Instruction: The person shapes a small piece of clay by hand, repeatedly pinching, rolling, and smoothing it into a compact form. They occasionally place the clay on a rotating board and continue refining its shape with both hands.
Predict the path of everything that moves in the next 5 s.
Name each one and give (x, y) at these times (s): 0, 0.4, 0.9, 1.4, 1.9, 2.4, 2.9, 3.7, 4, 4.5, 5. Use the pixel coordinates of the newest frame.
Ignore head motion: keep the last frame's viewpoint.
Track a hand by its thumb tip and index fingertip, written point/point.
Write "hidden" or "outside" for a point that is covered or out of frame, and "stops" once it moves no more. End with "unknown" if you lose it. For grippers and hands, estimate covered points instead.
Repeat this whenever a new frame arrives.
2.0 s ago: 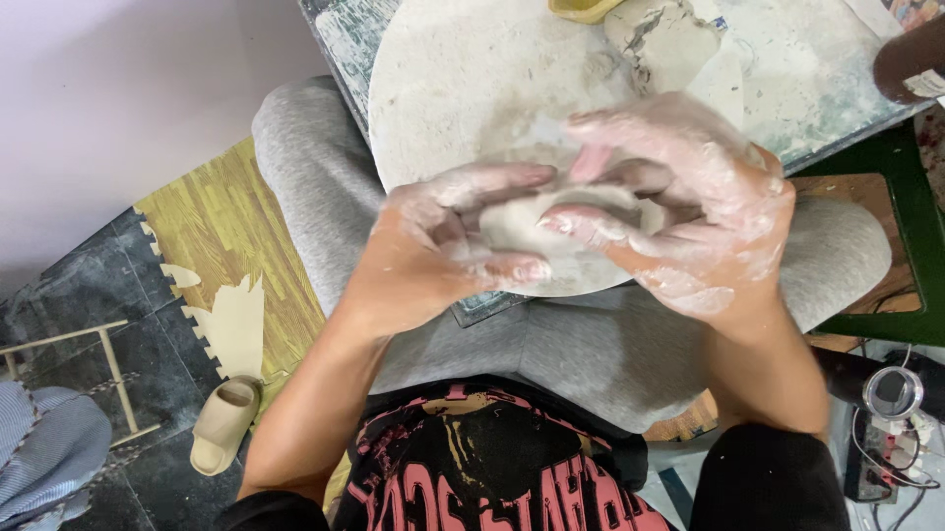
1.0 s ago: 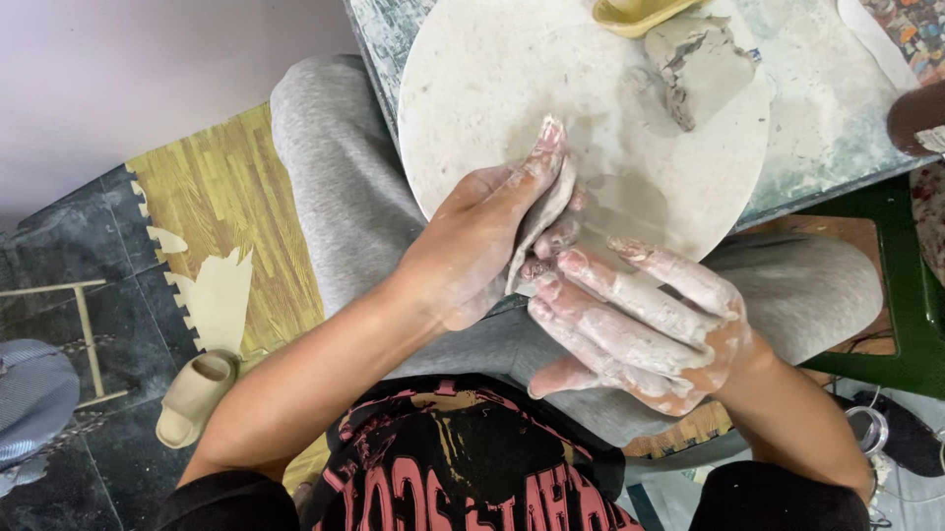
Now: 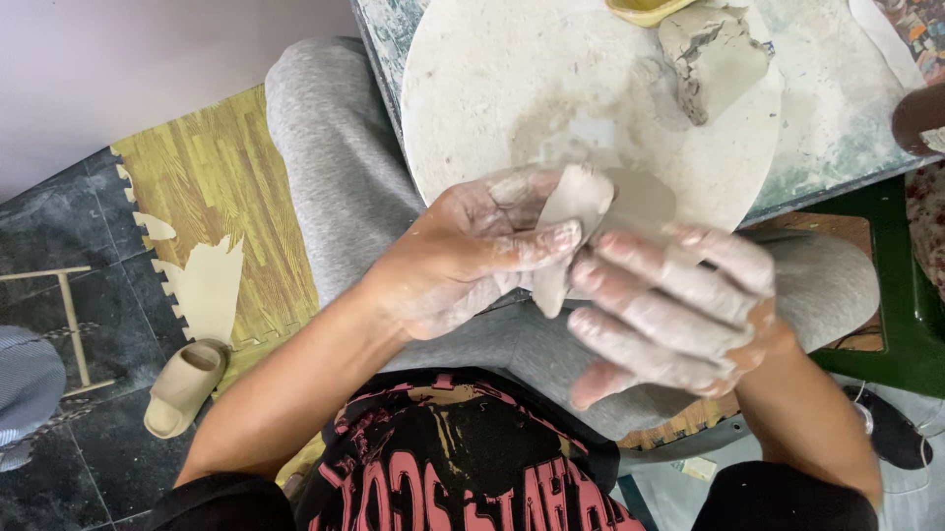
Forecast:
flattened gray clay strip: (569, 233) (563, 257) (552, 260) (552, 259) (546, 235) (568, 245) (567, 263) (543, 275) (538, 281) (524, 289) (533, 289)
left hand: (552, 250)/(588, 187) (554, 272)/(585, 218) (541, 268)/(577, 226) (545, 264)/(578, 217) (537, 248)/(563, 197) (540, 276)/(566, 207) (535, 284)/(574, 239) (528, 295)/(564, 255) (529, 311)/(561, 269) (511, 288)/(541, 273) (522, 271)/(554, 271)
right hand: (585, 401)/(583, 319) (592, 419)/(563, 350) (591, 432)/(566, 366) (579, 442)/(546, 379) (591, 420)/(564, 360) (581, 432)/(552, 368) (599, 471)/(569, 419) (602, 433)/(583, 352) (599, 463)/(574, 374) (588, 441)/(559, 372) (591, 450)/(557, 387)

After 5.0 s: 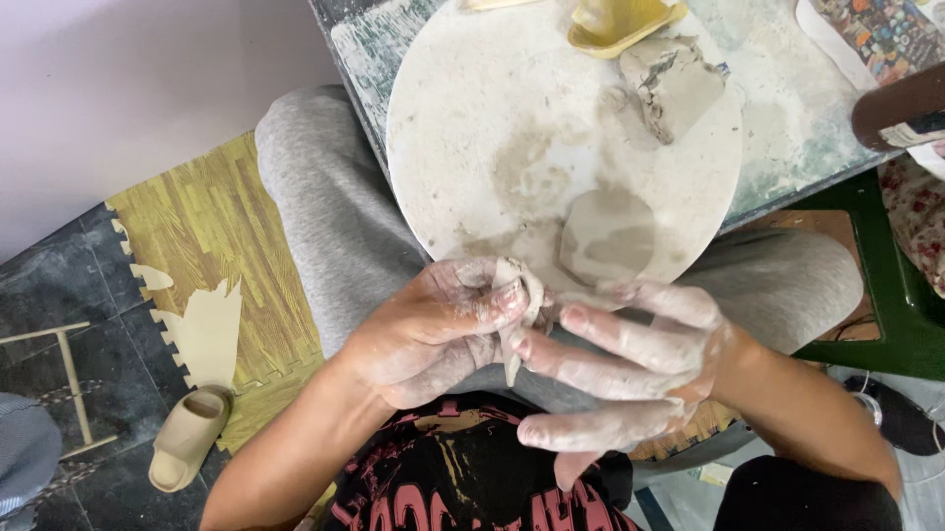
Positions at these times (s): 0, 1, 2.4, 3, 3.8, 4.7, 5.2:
flattened gray clay strip: (515, 313) (516, 312) (508, 338) (529, 333) (539, 322) (535, 345) (532, 356)
left hand: (503, 297)/(534, 294) (504, 299)/(531, 291) (539, 369)/(555, 338) (553, 367)/(570, 336) (564, 343)/(576, 332) (560, 342)/(576, 313) (555, 346)/(567, 335)
right hand: (584, 467)/(541, 408) (567, 441)/(548, 405) (556, 424)/(568, 366) (556, 441)/(591, 360) (563, 416)/(609, 336) (560, 345)/(601, 292) (569, 379)/(597, 339)

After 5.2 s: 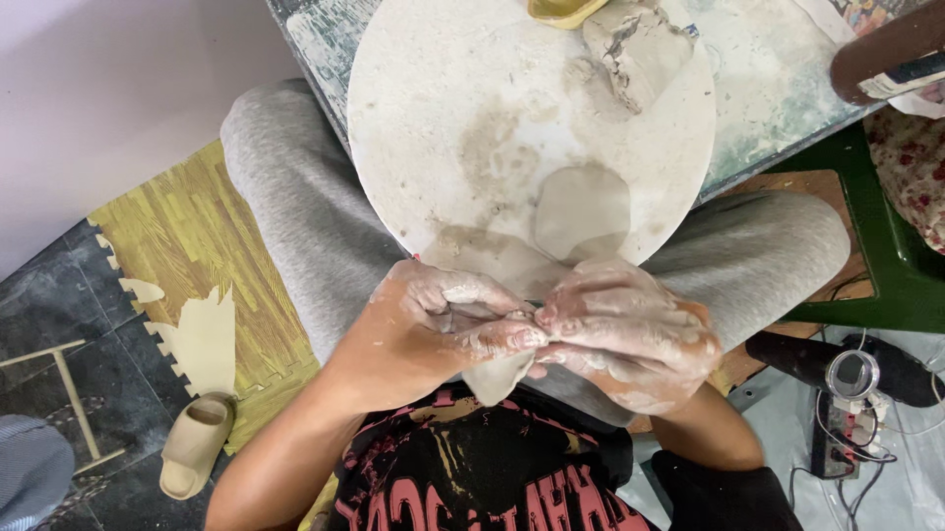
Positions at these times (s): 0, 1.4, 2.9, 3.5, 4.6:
flattened gray clay strip: (505, 348) (495, 321) (542, 261) (532, 259) (536, 241)
left hand: (526, 336)/(539, 324) (521, 308)/(537, 287) (524, 283)/(543, 234) (536, 301)/(550, 221) (501, 258)/(494, 199)
right hand: (546, 367)/(568, 326) (533, 316)/(564, 272) (614, 261)/(649, 214) (573, 245)/(598, 212) (540, 268)/(565, 232)

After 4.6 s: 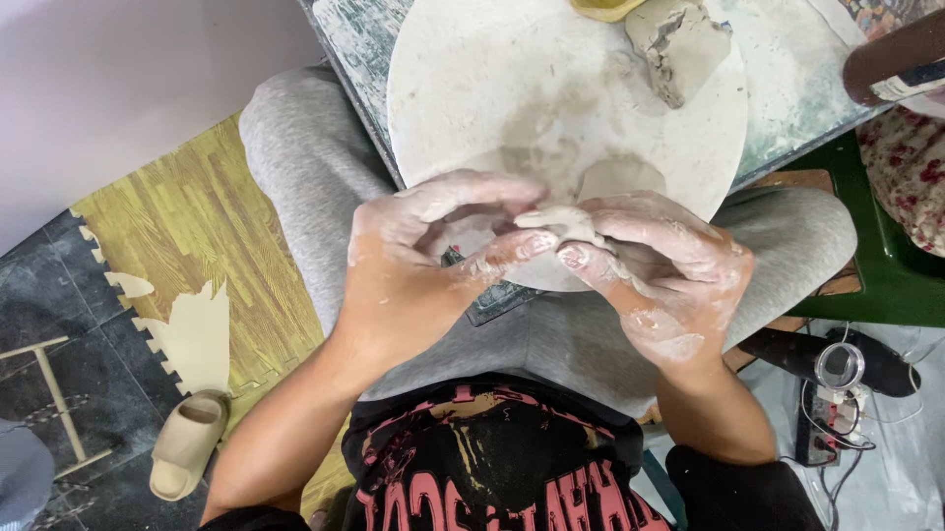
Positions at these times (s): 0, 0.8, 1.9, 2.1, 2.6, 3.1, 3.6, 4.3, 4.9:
flattened gray clay strip: (573, 235) (563, 250) (569, 258) (565, 262) (559, 308) (561, 291) (570, 305) (643, 174) (638, 164)
left hand: (538, 252)/(537, 191) (524, 264)/(528, 224) (518, 267)/(518, 231) (521, 282)/(526, 246) (550, 311)/(558, 289) (553, 312)/(566, 267) (555, 324)/(565, 287) (594, 173)/(643, 138) (600, 166)/(628, 129)
right hand: (571, 262)/(599, 226) (563, 269)/(572, 231) (587, 278)/(598, 208) (589, 287)/(603, 221) (564, 326)/(579, 298) (572, 319)/(588, 301) (581, 324)/(595, 295) (669, 191)/(705, 161) (657, 180)/(683, 160)

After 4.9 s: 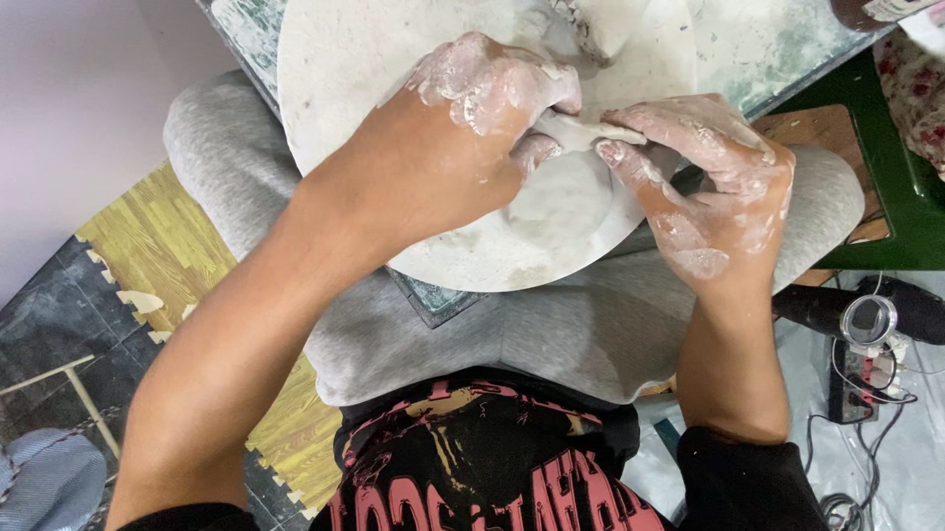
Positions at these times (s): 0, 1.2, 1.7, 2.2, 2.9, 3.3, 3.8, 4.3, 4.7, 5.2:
flattened gray clay strip: (582, 134) (586, 165) (572, 188) (563, 178) (517, 160) (512, 152) (522, 155) (540, 156) (534, 179) (535, 196)
left hand: (541, 141)/(562, 95) (555, 154)/(566, 134) (532, 178)/(572, 163) (532, 150)/(577, 112) (488, 172)/(486, 144) (487, 181)/(483, 124) (489, 206)/(490, 96) (502, 200)/(511, 134) (498, 205)/(506, 153) (498, 223)/(496, 159)
right hand: (607, 149)/(629, 124) (599, 202)/(626, 157) (578, 223)/(601, 184) (566, 219)/(588, 167) (525, 170)/(513, 109) (528, 167)/(515, 121) (519, 172)/(514, 107) (546, 188)/(540, 93) (533, 208)/(534, 123) (560, 230)/(547, 152)

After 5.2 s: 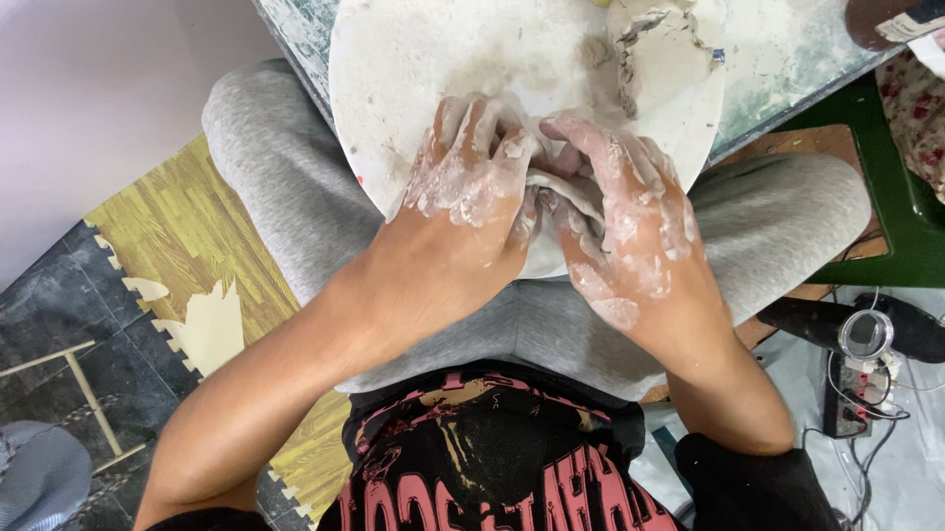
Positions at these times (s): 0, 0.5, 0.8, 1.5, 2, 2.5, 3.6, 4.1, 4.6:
flattened gray clay strip: (561, 190) (557, 264) (550, 296) (545, 280) (530, 140) (542, 135) (532, 143) (509, 142) (522, 119)
left hand: (523, 216)/(526, 153) (502, 261)/(521, 209) (513, 315)/(520, 273) (513, 279)/(505, 232) (494, 201)/(499, 132) (505, 161)/(526, 113) (501, 162)/(531, 114) (490, 157)/(522, 104) (476, 147)/(500, 99)
right hand: (582, 225)/(576, 148) (538, 286)/(582, 306) (557, 283)/(612, 246) (554, 225)/(564, 174) (556, 183)/(576, 89) (560, 155)/(577, 111) (549, 163)/(546, 123) (551, 152)/(550, 113) (563, 148)/(572, 89)

